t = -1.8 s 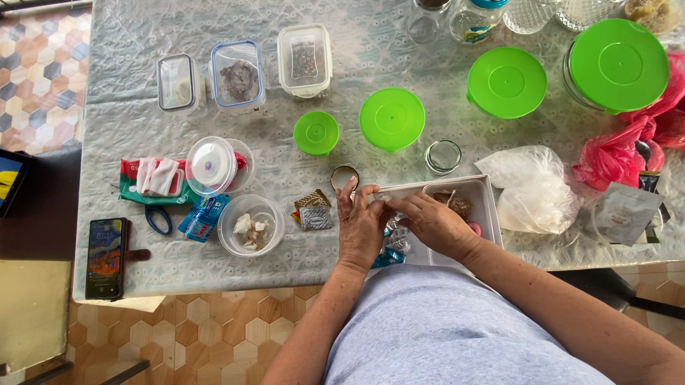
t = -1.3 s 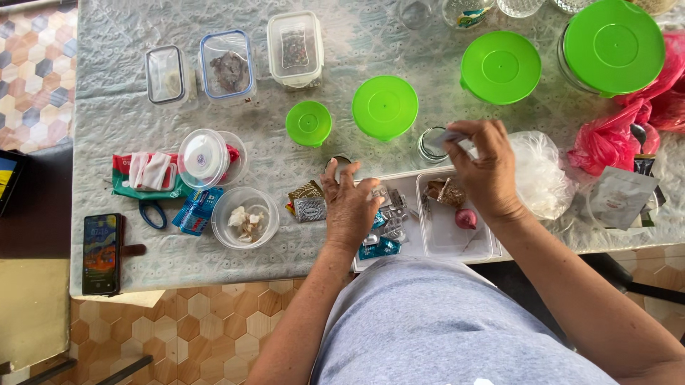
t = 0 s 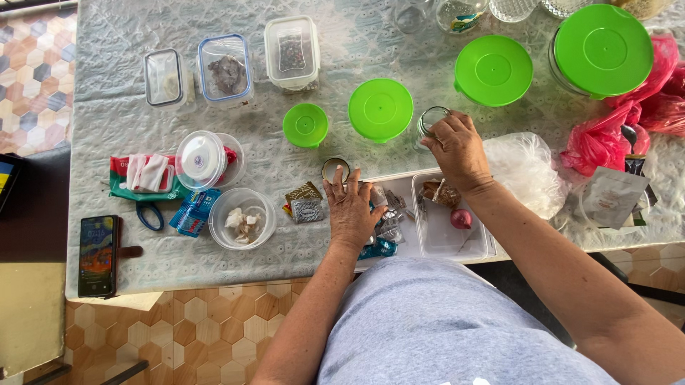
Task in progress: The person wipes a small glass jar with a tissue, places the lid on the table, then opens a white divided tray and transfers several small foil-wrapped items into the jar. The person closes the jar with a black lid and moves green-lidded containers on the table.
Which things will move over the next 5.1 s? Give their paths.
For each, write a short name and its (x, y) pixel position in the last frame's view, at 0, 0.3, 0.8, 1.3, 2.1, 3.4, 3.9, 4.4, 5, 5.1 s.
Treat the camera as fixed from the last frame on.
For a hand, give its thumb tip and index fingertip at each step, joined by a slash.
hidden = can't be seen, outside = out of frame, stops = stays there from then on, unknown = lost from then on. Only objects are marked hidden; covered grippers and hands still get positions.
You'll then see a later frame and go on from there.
teal foil packet: hidden hidden (383, 171) (402, 171) (427, 124) hidden hidden hidden hidden hidden
teal foil packet: hidden hidden (368, 208) (368, 208) (368, 208) (370, 205) (397, 152) (435, 113) (428, 123) (427, 124)
left hand: (387, 211)/(368, 188) (383, 207)/(371, 198) (373, 173)/(374, 177) (394, 184)/(389, 178) (371, 214)/(361, 193) (372, 205)/(368, 198) (391, 158)/(385, 134) (352, 200)/(351, 183) (354, 212)/(348, 189) (355, 213)/(347, 189)
right hand: (423, 143)/(431, 133) (424, 146)/(430, 123) (402, 188)/(408, 159) (415, 165)/(413, 157) (429, 124)/(435, 115) (416, 150)/(425, 122) (398, 151)/(396, 139) (437, 111)/(440, 106) (421, 136)/(430, 130) (421, 136)/(430, 131)

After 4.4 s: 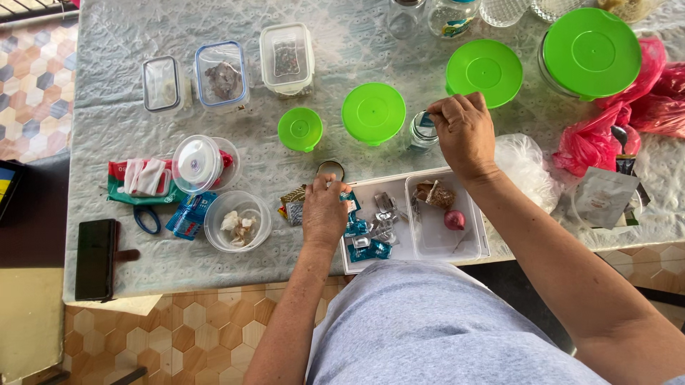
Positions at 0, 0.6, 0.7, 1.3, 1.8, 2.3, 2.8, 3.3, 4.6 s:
teal foil packet: (350, 200) (350, 200) (350, 200) (362, 204) (363, 203) (375, 191) (424, 123) (425, 127) hidden
left hand: (348, 205)/(347, 189) (351, 217)/(344, 195) (352, 218)/(343, 195) (372, 221)/(362, 203) (367, 210)/(354, 201) (375, 194)/(368, 189) (376, 222)/(367, 200) (373, 222)/(366, 205) (371, 220)/(363, 202)
right hand: (430, 118)/(433, 113) (416, 143)/(424, 137) (415, 143)/(424, 137) (414, 144)/(423, 139) (412, 149)/(418, 132) (385, 190)/(384, 172) (431, 123)/(435, 120) (433, 121)/(430, 117) (414, 163)/(424, 134)

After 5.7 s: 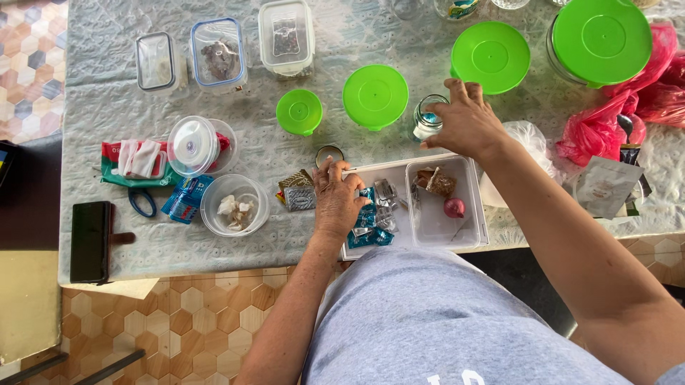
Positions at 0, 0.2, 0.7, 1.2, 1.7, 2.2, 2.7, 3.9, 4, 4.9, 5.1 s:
teal foil packet: (367, 195) (372, 190) (426, 113) (424, 117) hidden hidden hidden hidden hidden hidden hidden
small silver blister pack: hidden hidden hidden (352, 188) (352, 188) (354, 189) (391, 156) (429, 114) hidden hidden hidden
silver foil blister pack: hidden (387, 188) (387, 188) (387, 188) (387, 188) (387, 188) (387, 188) (385, 190) (385, 188) (442, 102) (429, 111)
left hand: (369, 202)/(361, 191) (375, 191)/(367, 185) (387, 157)/(379, 142) (350, 200)/(347, 184) (349, 199)/(342, 185) (356, 189)/(349, 187) (395, 165)/(387, 159) (383, 194)/(377, 186) (382, 190)/(375, 186) (387, 197)/(388, 182) (382, 192)/(387, 178)
right hand: (422, 152)/(423, 109) (418, 158)/(416, 117) (421, 121)/(414, 104) (429, 108)/(431, 106) (437, 117)/(425, 118) (424, 118)/(418, 119) (397, 154)/(398, 149) (424, 125)/(425, 109) (419, 136)/(418, 120) (452, 100)/(452, 95) (441, 106)/(441, 105)

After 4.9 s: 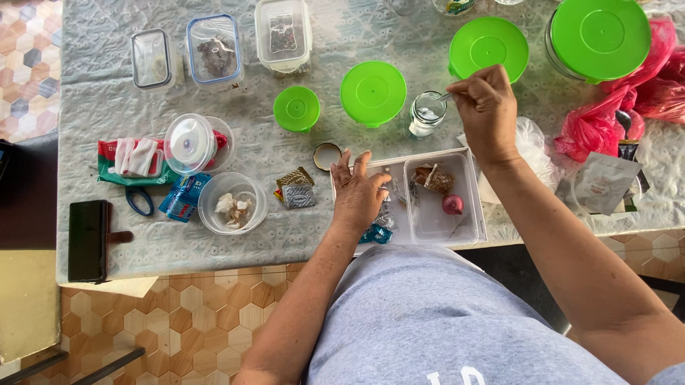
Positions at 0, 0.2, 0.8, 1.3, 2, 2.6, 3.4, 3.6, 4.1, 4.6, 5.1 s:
silver foil blister pack: (442, 97) (429, 107) (424, 110) hidden hidden hidden hidden hidden hidden hidden hidden
silver foil blister pack: hidden hidden hidden (380, 192) (382, 177) (407, 140) (425, 110) stops
left hand: (387, 194)/(388, 179) (382, 189)/(387, 175) (382, 189)/(384, 174) (381, 195)/(381, 175) (374, 180)/(375, 171) (393, 167)/(382, 152) (398, 192)/(396, 179) (397, 193)/(393, 182) (395, 194)/(391, 184) stops
right hand: (452, 95)/(452, 91) (441, 101)/(440, 101) (432, 107)/(419, 109) (408, 151)/(399, 148) (387, 190)/(382, 174) (406, 136)/(407, 134) (423, 103)/(421, 110) (424, 98)/(425, 108) (424, 107)/(424, 106) (426, 111)/(421, 113) (449, 98)/(425, 104)

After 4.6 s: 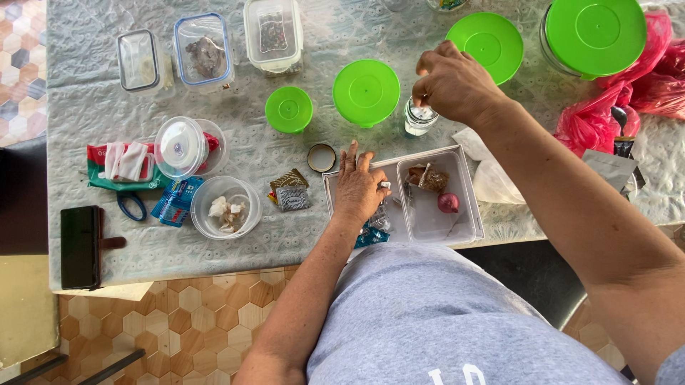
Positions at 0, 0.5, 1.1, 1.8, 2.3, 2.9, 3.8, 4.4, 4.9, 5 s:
small silver foil pill pack: (384, 185) (382, 188) (379, 191) (382, 156) (422, 105) hidden hidden hidden hidden hidden
silver and brown blister pack: hidden hidden hidden (379, 204) (379, 204) (378, 204) (402, 149) (420, 110) stops
left hand: (389, 193)/(384, 184) (386, 192)/(381, 186) (383, 190)/(378, 186) (381, 159)/(377, 156) (376, 210)/(380, 202) (375, 209)/(376, 202) (381, 212)/(374, 199) (381, 226)/(376, 216) (377, 214)/(373, 211) (377, 209)/(372, 207)
right hand: (419, 110)/(415, 113) (442, 97)/(419, 103) (391, 138)/(416, 115) (386, 158)/(390, 150) (427, 99)/(430, 101) (400, 149)/(395, 151) (400, 145)/(405, 142) (417, 118)/(420, 116) (408, 131)/(423, 97) (407, 130)/(423, 95)

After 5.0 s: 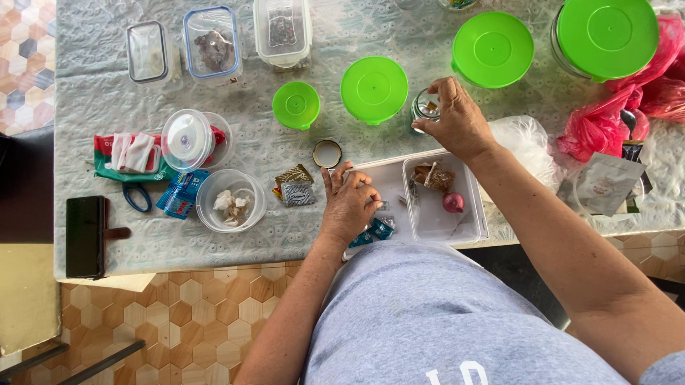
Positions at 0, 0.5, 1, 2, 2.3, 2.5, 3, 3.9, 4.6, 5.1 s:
small silver blister piece: (381, 204) (377, 168) (379, 156) (425, 107) hidden hidden hidden hidden hidden hidden
small teal foil packet: hidden (361, 210) (361, 210) (361, 207) (361, 202) (362, 203) (375, 180) (430, 97) (420, 106) (420, 106)
left hand: (382, 206)/(377, 204) (368, 170)/(367, 165) (378, 160)/(370, 152) (361, 214)/(358, 202) (363, 211)/(358, 200) (363, 208)/(357, 201) (375, 183)/(369, 178) (357, 204)/(359, 188) stops
right hand: (414, 128)/(431, 92) (403, 132)/(411, 94) (383, 156)/(383, 144) (427, 112)/(432, 99) (424, 110)/(427, 102) (425, 107)/(424, 102) (383, 182)/(381, 168) (443, 90)/(444, 77) (424, 102)/(419, 100) (429, 100)/(430, 96)

